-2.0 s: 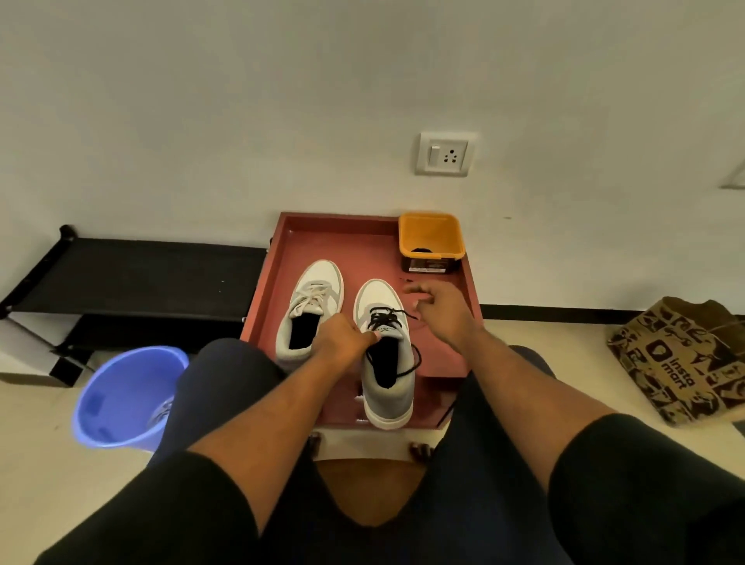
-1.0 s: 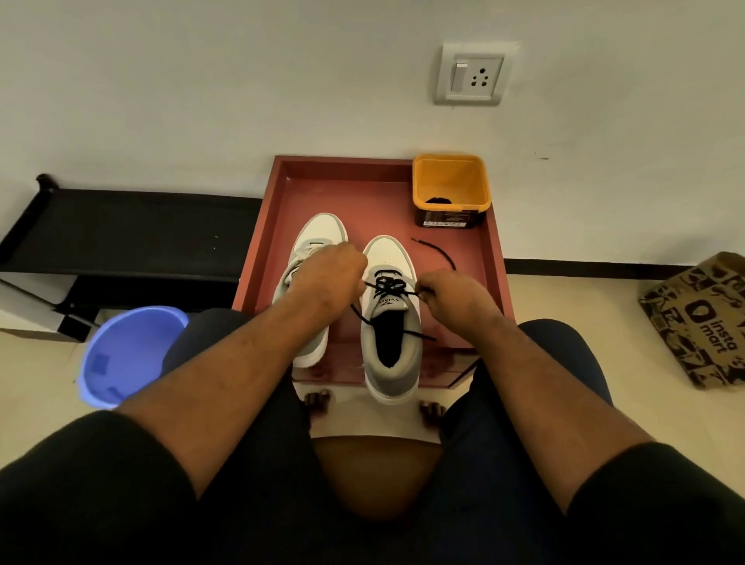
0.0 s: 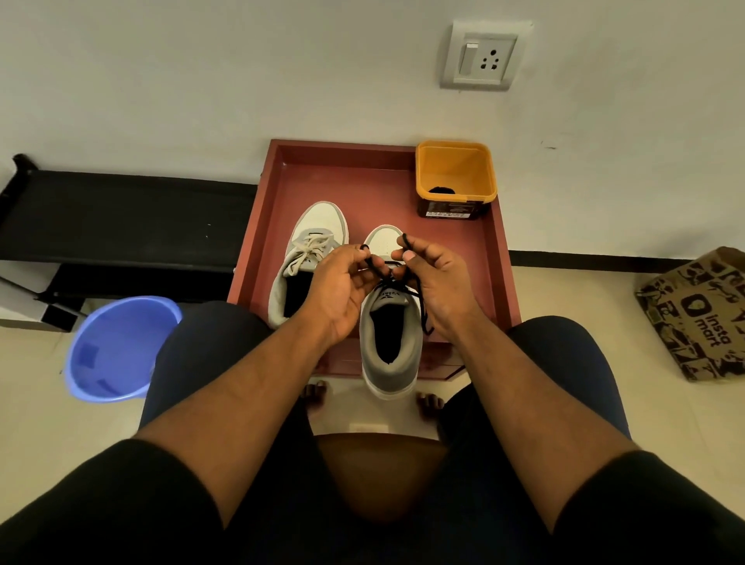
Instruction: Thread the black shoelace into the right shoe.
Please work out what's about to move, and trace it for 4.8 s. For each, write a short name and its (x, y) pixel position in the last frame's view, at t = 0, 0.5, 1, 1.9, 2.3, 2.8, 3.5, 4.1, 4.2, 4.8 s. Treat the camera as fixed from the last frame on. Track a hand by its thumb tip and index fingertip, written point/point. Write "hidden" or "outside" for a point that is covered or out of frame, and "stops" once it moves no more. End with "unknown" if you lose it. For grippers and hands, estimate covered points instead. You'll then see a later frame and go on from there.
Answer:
left hand: (366, 256)/(373, 252) (379, 258)/(384, 240) (374, 263)/(396, 234) (388, 255)/(386, 244) (390, 259)/(383, 260) (389, 269)/(381, 248) (395, 269)/(389, 272) (337, 268)/(336, 278) (332, 271)/(331, 281) (353, 268)/(353, 254)
right hand: (404, 256)/(397, 240) (399, 262)/(405, 242) (398, 277)/(391, 255) (399, 275)/(398, 278) (405, 280)/(390, 273) (402, 278)/(390, 271) (403, 272)/(390, 272) (416, 269)/(411, 272) (416, 269)/(417, 281) (391, 296)/(397, 269)

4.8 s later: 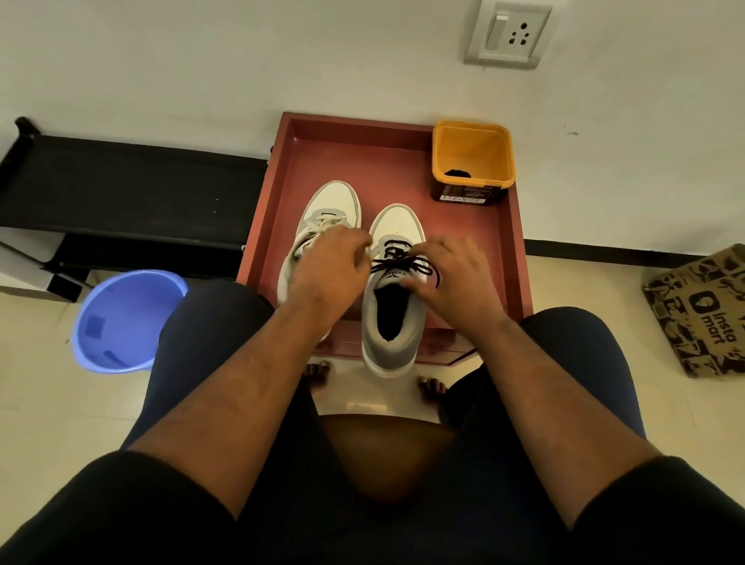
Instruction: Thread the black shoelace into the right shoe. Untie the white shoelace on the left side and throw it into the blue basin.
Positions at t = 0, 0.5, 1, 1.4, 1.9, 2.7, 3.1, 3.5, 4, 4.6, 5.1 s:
white and grey right-foot sneaker: (395, 290) (400, 292) (400, 292) (399, 291) (400, 291) (397, 252) (389, 208) stops
white and grey left-foot sneaker: (318, 254) (318, 254) (318, 254) (318, 254) (318, 254) (318, 254) (318, 254) (323, 248) (331, 307) (342, 325) (346, 315)
black shoelace: (398, 261) (400, 261) (412, 258) (410, 256) (412, 256) (402, 216) (392, 168) (385, 170) stops
white shoelace: (319, 230) (319, 230) (319, 230) (319, 230) (319, 230) (319, 230) (319, 230) (319, 230) (319, 230) (341, 291) (349, 295)
left hand: (368, 250)/(368, 236) (384, 274)/(389, 254) (393, 277)/(411, 237) (392, 267)/(396, 246) (394, 269)/(409, 255) (380, 228)/(377, 232) (371, 175)/(367, 184) (352, 187)/(340, 187) (342, 290)/(318, 253) (338, 320)/(339, 277) (322, 294)/(333, 284)
right hand: (404, 280)/(412, 253) (409, 267)/(414, 272) (413, 282)/(415, 258) (407, 280)/(417, 254) (403, 303)/(417, 245) (416, 235)/(411, 206) (403, 192)/(397, 173) (391, 194)/(409, 162) (364, 303)/(355, 284) (370, 287)/(349, 272) (373, 279)/(367, 275)

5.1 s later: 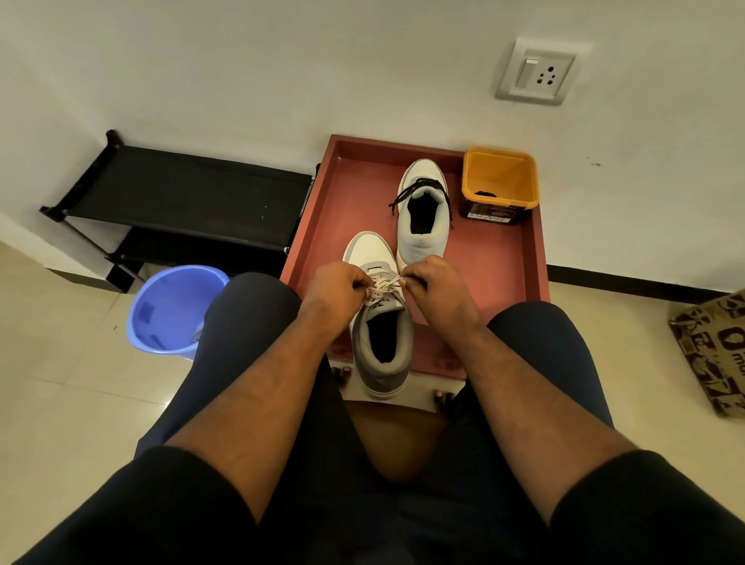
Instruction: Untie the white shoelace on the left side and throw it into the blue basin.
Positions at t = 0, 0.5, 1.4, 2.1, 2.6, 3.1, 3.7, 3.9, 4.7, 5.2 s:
white and grey left-foot sneaker: (378, 315) (378, 315) (378, 315) (378, 315) (380, 294) stops
white shoelace: (383, 288) (381, 282) (384, 278) (382, 264) (385, 268) (380, 269) (371, 264) (381, 268) (388, 268) (387, 264)
left hand: (358, 287)/(368, 280) (346, 264)/(352, 251) (374, 277)/(377, 277) (360, 251)/(352, 221) (366, 265)/(365, 261) (363, 272)/(358, 283) (354, 274)/(359, 283) (352, 274)/(358, 281) (368, 273)/(366, 258) (374, 259)/(372, 257)
right hand: (405, 276)/(399, 274) (409, 269)/(401, 270) (389, 277)/(385, 270) (411, 261)/(410, 263) (436, 266)/(464, 248) (399, 279)/(396, 274) (372, 277)/(368, 271) (410, 262)/(414, 247) (425, 251)/(437, 233) (397, 276)/(393, 272)

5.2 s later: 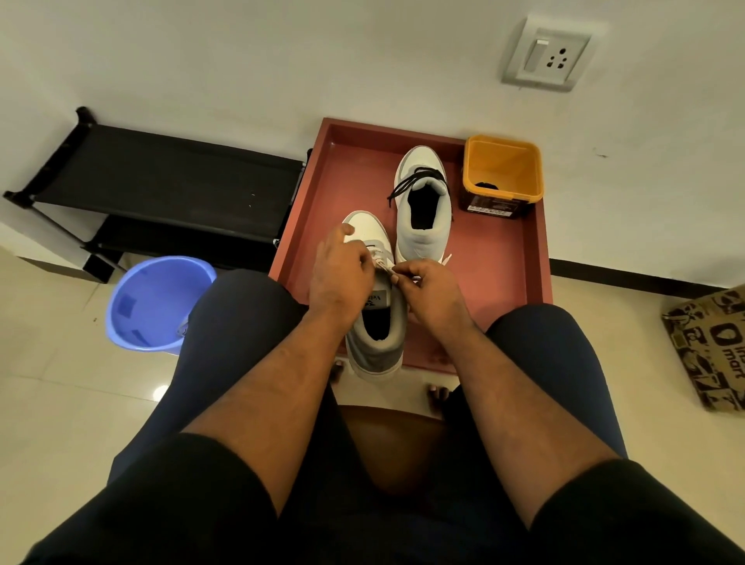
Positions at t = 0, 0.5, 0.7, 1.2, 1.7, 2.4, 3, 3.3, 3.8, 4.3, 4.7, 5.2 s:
white shoelace: (383, 262) (382, 263) (365, 257) (377, 260) (383, 266) (373, 270) (373, 270) (395, 267) (376, 269) (394, 267) (405, 272) (381, 265)
left hand: (370, 257)/(368, 255) (379, 263)/(377, 258) (322, 228)/(317, 225) (360, 253)/(367, 250) (379, 278)/(363, 267) (364, 290)/(362, 290) (367, 289)/(364, 276) (367, 288)/(366, 277) (369, 287)/(368, 273) (368, 287)/(366, 277) (380, 281)/(379, 255) (360, 253)/(362, 250)
right hand: (394, 275)/(390, 271) (395, 271)/(388, 270) (395, 272)/(388, 270) (398, 271)/(389, 270) (409, 275)/(400, 274) (382, 277)/(384, 275) (387, 272)/(387, 270) (439, 244)/(444, 232) (389, 275)/(389, 274) (437, 247)/(437, 242) (467, 237)/(480, 229) (400, 278)/(395, 269)

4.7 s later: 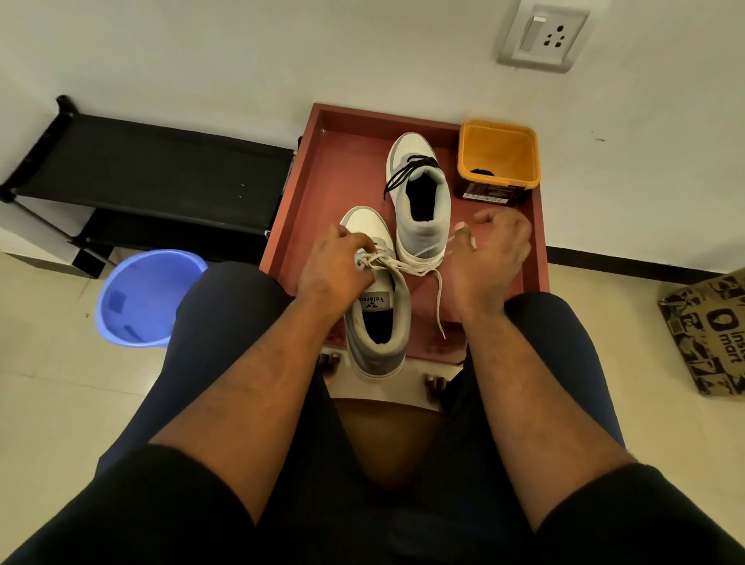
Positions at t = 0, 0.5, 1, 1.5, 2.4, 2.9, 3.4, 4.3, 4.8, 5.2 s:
white shoelace: (398, 262) (374, 255) (375, 252) (382, 258) (370, 253) (375, 252) (369, 253) (368, 253) (392, 260) (382, 257)
left hand: (373, 271)/(371, 245) (352, 242)/(354, 240) (354, 232)/(353, 229) (371, 257)/(373, 254) (345, 257)/(354, 258) (345, 258)/(355, 255) (348, 257)/(357, 252) (356, 255)/(359, 222) (359, 254)/(369, 231) (368, 251)/(369, 245)
right hand: (462, 225)/(475, 216) (394, 268)/(388, 259) (396, 266)/(388, 262) (397, 267)/(387, 263) (387, 248)/(386, 251) (404, 235)/(405, 234) (384, 248)/(382, 244) (377, 265)/(375, 245) (448, 218)/(460, 202) (389, 271)/(386, 258)

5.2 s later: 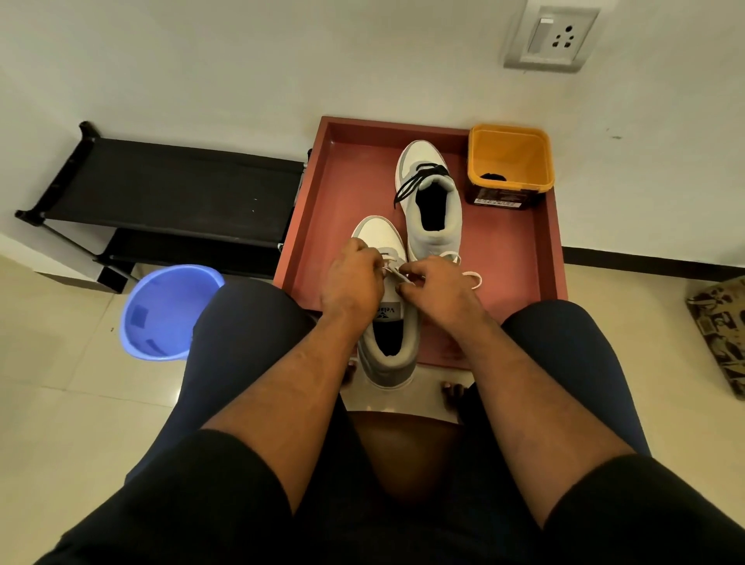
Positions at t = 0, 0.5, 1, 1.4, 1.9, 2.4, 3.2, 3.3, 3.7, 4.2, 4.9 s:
white shoelace: (393, 269) (393, 268) (394, 267) (392, 268) (364, 269) (379, 266) (384, 265) (388, 267) (385, 268) (395, 266) (388, 264)
left hand: (379, 264)/(380, 257) (377, 256)/(380, 255) (378, 255)/(379, 252) (390, 262)/(388, 246) (279, 221)/(252, 172) (354, 268)/(349, 280) (384, 265)/(380, 253) (384, 268)/(386, 255) (383, 275)/(390, 261) (386, 266)/(381, 255) (390, 261)/(384, 253)
right hand: (401, 283)/(398, 270) (406, 278)/(392, 275) (406, 278)/(392, 276) (407, 277)/(393, 277) (409, 280)/(400, 284) (422, 282)/(416, 286) (397, 266)/(394, 271) (406, 264)/(399, 267) (398, 268)/(393, 270) (410, 265)/(401, 258) (400, 264)/(398, 260)

